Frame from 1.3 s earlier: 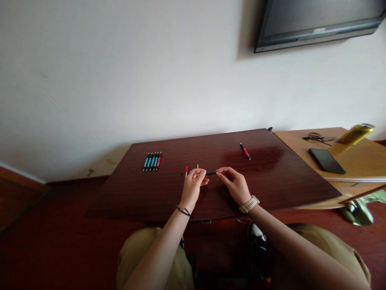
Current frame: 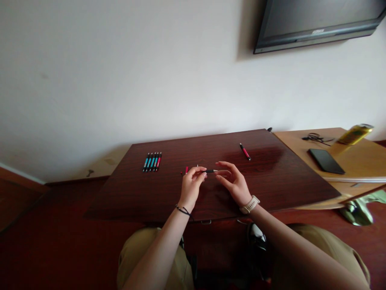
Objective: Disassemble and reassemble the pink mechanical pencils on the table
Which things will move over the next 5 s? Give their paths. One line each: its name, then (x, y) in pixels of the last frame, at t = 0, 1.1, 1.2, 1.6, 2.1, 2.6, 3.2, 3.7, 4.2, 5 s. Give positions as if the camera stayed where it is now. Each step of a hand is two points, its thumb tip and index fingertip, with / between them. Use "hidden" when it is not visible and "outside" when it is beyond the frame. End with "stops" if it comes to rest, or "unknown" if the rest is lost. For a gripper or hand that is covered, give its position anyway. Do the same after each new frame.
black pencil grip section with silver tip: (210, 171) (211, 171) (211, 171) (212, 171) (214, 173) (218, 173) (219, 168) (218, 164) stops
left hand: (206, 173)/(206, 170) (208, 173)/(207, 170) (208, 173)/(207, 170) (208, 174)/(207, 170) (210, 175)/(210, 172) (215, 178)/(214, 176) (214, 180)/(214, 180) (207, 184)/(209, 185) (207, 182)/(209, 183) (198, 182)/(205, 181)
right hand: (218, 176)/(220, 164) (216, 177)/(216, 171) (217, 176)/(216, 172) (218, 175)/(218, 171) (220, 172)/(221, 178) (218, 174)/(218, 172) (221, 170)/(218, 166) (218, 166)/(217, 157) (218, 170)/(216, 158) (222, 177)/(223, 178)

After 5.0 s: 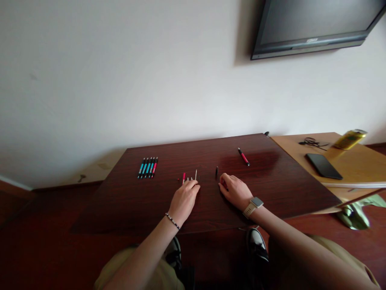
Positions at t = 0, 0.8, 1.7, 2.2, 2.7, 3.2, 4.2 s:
thin white pencil lead tube: (196, 174) (196, 188) (198, 187) (201, 182) (205, 179) (206, 180) (205, 184)
left hand: (196, 190)/(203, 188) (196, 207)/(203, 204) (199, 205)/(205, 204) (201, 197)/(207, 197) (207, 196)/(211, 196) (206, 195)/(209, 199) (206, 201)/(209, 206)
right hand: (221, 184)/(222, 185) (222, 185)/(222, 186) (221, 185)/(222, 186) (221, 185)/(222, 186) (220, 185)/(219, 183) (213, 186)/(205, 170) (213, 187)/(205, 167)

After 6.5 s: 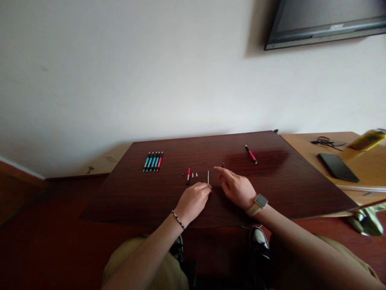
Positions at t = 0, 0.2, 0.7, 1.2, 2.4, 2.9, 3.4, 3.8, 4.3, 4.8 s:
black pencil grip section with silver tip: (223, 166) (223, 166) (222, 169) (229, 170) (224, 175) stops
thin white pencil lead tube: (208, 176) (209, 176) (208, 176) (208, 178) (209, 178) (212, 178) (216, 175) stops
left hand: (207, 192)/(213, 193) (206, 192)/(212, 194) (206, 190)/(210, 191) (205, 188)/(201, 189) (199, 179)/(198, 184) (206, 177)/(205, 181) (214, 174)/(213, 178) stops
right hand: (225, 180)/(215, 168) (229, 169)/(228, 159) (223, 167)/(223, 167) (234, 170)/(233, 169) (229, 174)/(227, 174) (229, 173)/(226, 174) (229, 173)/(226, 174) (229, 173)/(226, 174) (228, 174)/(226, 175) (226, 175)/(224, 175)

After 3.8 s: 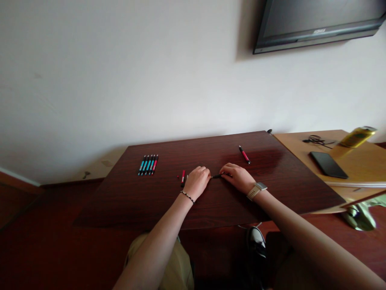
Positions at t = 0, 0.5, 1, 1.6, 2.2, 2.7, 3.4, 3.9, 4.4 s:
thin white pencil lead tube: (211, 177) (210, 178) (212, 178) (203, 182) (205, 182) (205, 181) (208, 179) stops
left hand: (210, 176)/(209, 179) (208, 177)/(207, 180) (210, 178)/(209, 180) (193, 186)/(192, 188) (197, 182)/(197, 186) (197, 182)/(198, 185) (205, 177)/(205, 181) (202, 179)/(202, 183) (205, 177)/(205, 181)

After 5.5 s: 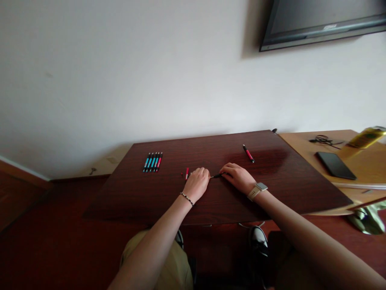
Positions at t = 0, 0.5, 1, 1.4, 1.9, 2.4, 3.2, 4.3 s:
left hand: (208, 176)/(208, 179) (208, 176)/(208, 178) (208, 175)/(208, 178) (208, 175)/(208, 179) (206, 175)/(206, 179) (208, 175)/(208, 178) (208, 175)/(208, 178) (194, 178)/(193, 182)

